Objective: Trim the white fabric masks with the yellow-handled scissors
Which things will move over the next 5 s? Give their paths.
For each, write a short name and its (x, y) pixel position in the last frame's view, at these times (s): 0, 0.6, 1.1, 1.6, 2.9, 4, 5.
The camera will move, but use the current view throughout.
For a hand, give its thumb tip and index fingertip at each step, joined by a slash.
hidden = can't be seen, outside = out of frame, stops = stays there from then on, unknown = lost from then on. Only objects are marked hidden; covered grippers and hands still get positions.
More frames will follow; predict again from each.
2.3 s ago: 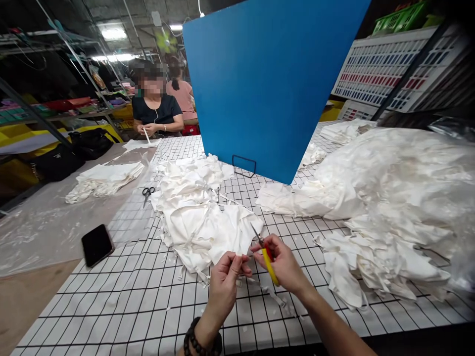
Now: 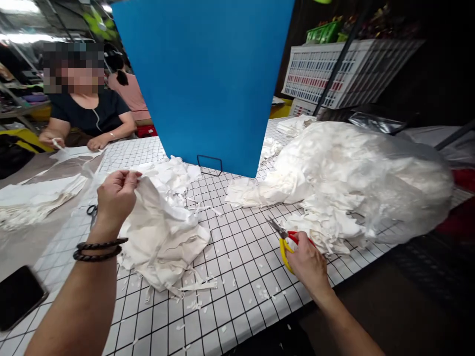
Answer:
scissors with yellow and red handles: (285, 238) (298, 232) (251, 276) (270, 231) (222, 227) (265, 276) (265, 282)
white fabric mask: (157, 222) (157, 234) stops
white fabric mask: hidden (317, 224) (285, 265) (254, 281) (239, 260) (235, 249) (235, 249)
left hand: (136, 173)/(139, 178) (263, 239)/(269, 252) (242, 241)/(243, 234) (209, 251)/(212, 255) (247, 270)/(253, 278) (241, 272)/(246, 279) (239, 277)/(245, 285)
right hand: (287, 245)/(291, 240) (298, 239)/(300, 234) (258, 279)/(256, 268) (265, 240)/(270, 232) (228, 234)/(228, 226) (261, 296)/(272, 275) (262, 293)/(278, 285)

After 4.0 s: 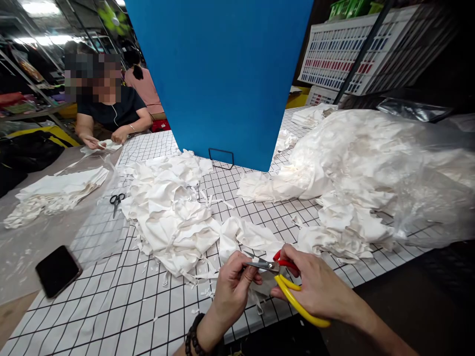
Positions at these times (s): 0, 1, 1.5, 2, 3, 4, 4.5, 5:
scissors with yellow and red handles: (280, 271) (279, 276) (262, 235) (289, 200) (276, 266) (268, 188) (275, 245) (268, 254)
white fabric mask: (249, 242) (249, 242) (247, 255) (229, 263) (228, 278) (257, 233) (222, 246) (221, 239)
left hand: (255, 265)/(260, 273) (253, 270)/(259, 278) (232, 278)/(237, 290) (202, 263)/(194, 282) (258, 263)/(245, 269) (268, 291)/(279, 297) (237, 245)/(245, 252) (244, 252)/(250, 262)
right hand: (275, 290)/(287, 271) (276, 287)/(293, 280) (260, 243)/(266, 238) (274, 208)/(279, 209) (259, 298)/(263, 269) (249, 204)/(259, 188) (270, 271)/(278, 246) (261, 279)/(271, 252)

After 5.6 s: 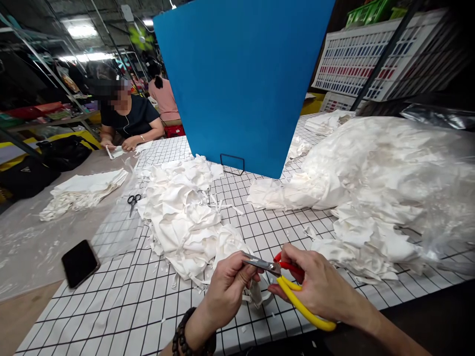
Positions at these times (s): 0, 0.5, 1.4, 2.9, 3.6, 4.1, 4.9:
scissors with yellow and red handles: (282, 273) (281, 275) (303, 221) (283, 274) (289, 242) (268, 252) (286, 273)
white fabric mask: (232, 247) (233, 250) (187, 214) (188, 223) stops
white fabric mask: hidden hidden hidden (284, 220) (262, 254) (254, 262) (274, 241)
left hand: (254, 266)/(260, 277) (254, 269)/(261, 280) (144, 168)/(153, 171) (265, 250)/(263, 255) (243, 267)/(254, 275) (246, 278)/(257, 281) (252, 264)/(261, 271)
right hand: (272, 287)/(290, 274) (273, 291)/(290, 278) (302, 226)/(307, 224) (279, 275)/(282, 269) (279, 246)/(287, 239) (256, 253)/(263, 246) (281, 288)/(289, 270)

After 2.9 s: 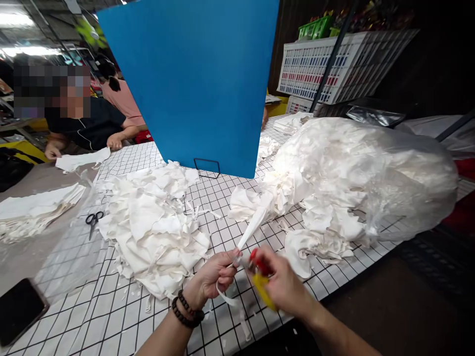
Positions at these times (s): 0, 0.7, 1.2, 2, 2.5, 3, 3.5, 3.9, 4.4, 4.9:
scissors with yellow and red handles: (256, 273) (261, 240) (242, 254) (260, 272) (254, 276) (258, 279) (257, 281) (290, 223) (285, 194) (273, 251)
white fabric mask: (256, 220) (237, 257) (230, 266) (246, 242) (245, 241) (245, 244) (246, 242) (245, 254) (243, 223) (228, 246)
left hand: (241, 252)/(239, 257) (219, 274)/(231, 280) (221, 285)/(233, 286) (226, 269)/(235, 275) (230, 275)/(237, 287) (230, 277)/(238, 292) (230, 278)/(240, 286) (219, 276)/(229, 288) (196, 260)/(206, 267) (204, 270)/(202, 261)
right hand: (253, 275)/(255, 269) (252, 246)/(259, 237) (231, 257)/(238, 248) (256, 287)/(262, 267) (255, 288)/(259, 274) (255, 287)/(266, 280) (252, 293)/(267, 281) (278, 227)/(287, 222) (273, 197)/(283, 188) (271, 251)/(273, 247)

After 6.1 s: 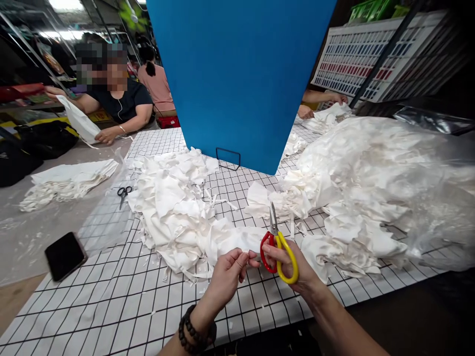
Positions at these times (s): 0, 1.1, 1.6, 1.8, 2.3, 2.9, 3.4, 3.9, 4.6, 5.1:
scissors with yellow and red handles: (276, 240) (273, 260) (268, 262) (268, 262) (267, 262) (265, 261) (288, 254) (286, 204) (258, 294) (292, 231)
white fabric mask: (234, 239) (233, 239) (235, 238) (234, 238) (235, 238) (232, 237) (243, 240) (179, 218) stops
left hand: (250, 251)/(256, 257) (245, 252)/(252, 261) (248, 256)/(253, 266) (248, 256)/(254, 267) (248, 255)/(252, 268) (244, 254)/(247, 269) (220, 234)/(225, 244) (200, 188)/(194, 191) (281, 241)/(282, 241) (272, 238)/(271, 245)
right hand: (265, 246)/(269, 254) (274, 272)/(278, 259) (264, 272)/(273, 262) (264, 271)/(274, 263) (263, 269)/(274, 264) (260, 268)/(272, 265) (280, 256)/(293, 258) (288, 208)/(289, 204) (269, 291)/(265, 289) (287, 236)/(290, 229)

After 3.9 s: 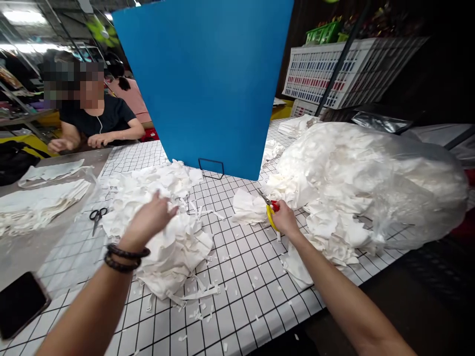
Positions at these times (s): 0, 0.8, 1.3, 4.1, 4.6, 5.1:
scissors with yellow and red handles: (270, 208) (250, 305) (277, 234) hidden hidden (273, 277)
white fabric mask: hidden (272, 223) (268, 225) hidden hidden (248, 247)
left hand: (182, 202)/(176, 205) (267, 246)/(268, 246) (259, 244)/(259, 251) unknown
right hand: (272, 211)/(273, 208) (260, 300)/(255, 299) (273, 239)/(275, 232) unknown

